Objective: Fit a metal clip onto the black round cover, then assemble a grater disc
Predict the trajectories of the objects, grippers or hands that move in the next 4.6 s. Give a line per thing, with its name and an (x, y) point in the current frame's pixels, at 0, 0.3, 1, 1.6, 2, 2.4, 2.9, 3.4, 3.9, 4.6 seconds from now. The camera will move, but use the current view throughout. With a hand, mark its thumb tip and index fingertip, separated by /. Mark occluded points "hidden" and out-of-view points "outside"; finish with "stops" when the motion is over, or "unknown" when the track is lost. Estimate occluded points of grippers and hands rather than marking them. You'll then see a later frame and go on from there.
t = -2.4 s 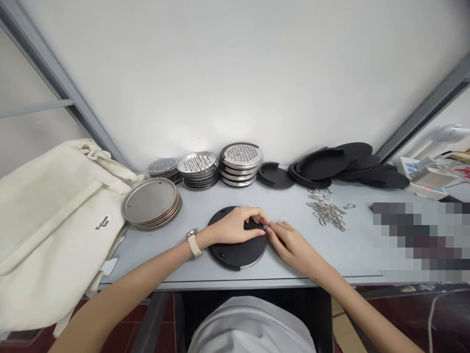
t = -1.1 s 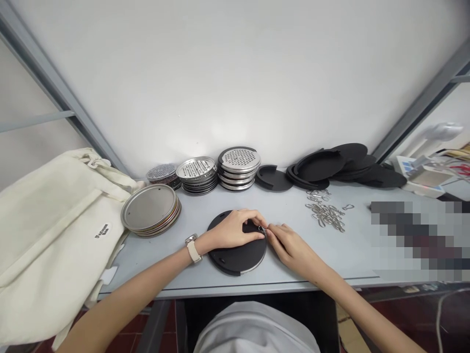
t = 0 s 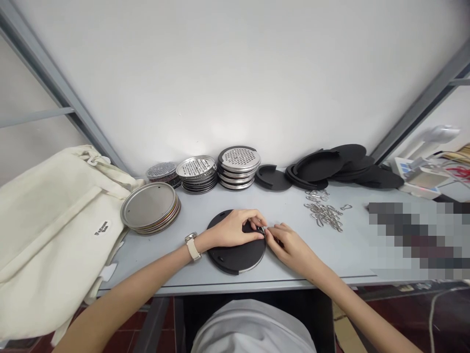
left hand: (263, 237)/(268, 228) (263, 237)/(267, 228) (262, 237)/(268, 229) (261, 225)/(264, 227) (262, 228)/(263, 229) (267, 243)/(265, 230) stops

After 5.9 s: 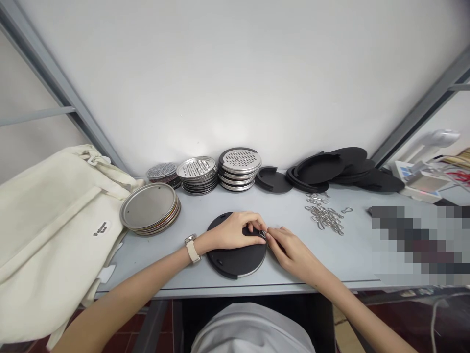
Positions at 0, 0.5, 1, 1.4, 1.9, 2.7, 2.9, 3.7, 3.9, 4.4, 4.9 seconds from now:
left hand: (266, 243)/(266, 232) (267, 244)/(269, 228) (267, 244)/(269, 230) (267, 245)/(269, 221) (266, 244)/(269, 223) (266, 244)/(269, 225) stops

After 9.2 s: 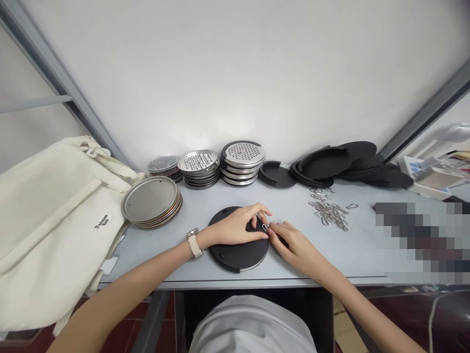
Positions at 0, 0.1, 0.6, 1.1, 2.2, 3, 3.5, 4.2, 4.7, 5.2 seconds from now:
left hand: (267, 238)/(273, 217) (268, 239)/(274, 218) (268, 239)/(274, 220) (268, 239)/(275, 221) (267, 237)/(272, 225) (266, 235)/(272, 227) (266, 229)/(271, 229) (266, 225)/(266, 227) (270, 241)/(268, 229) (270, 244)/(266, 227)

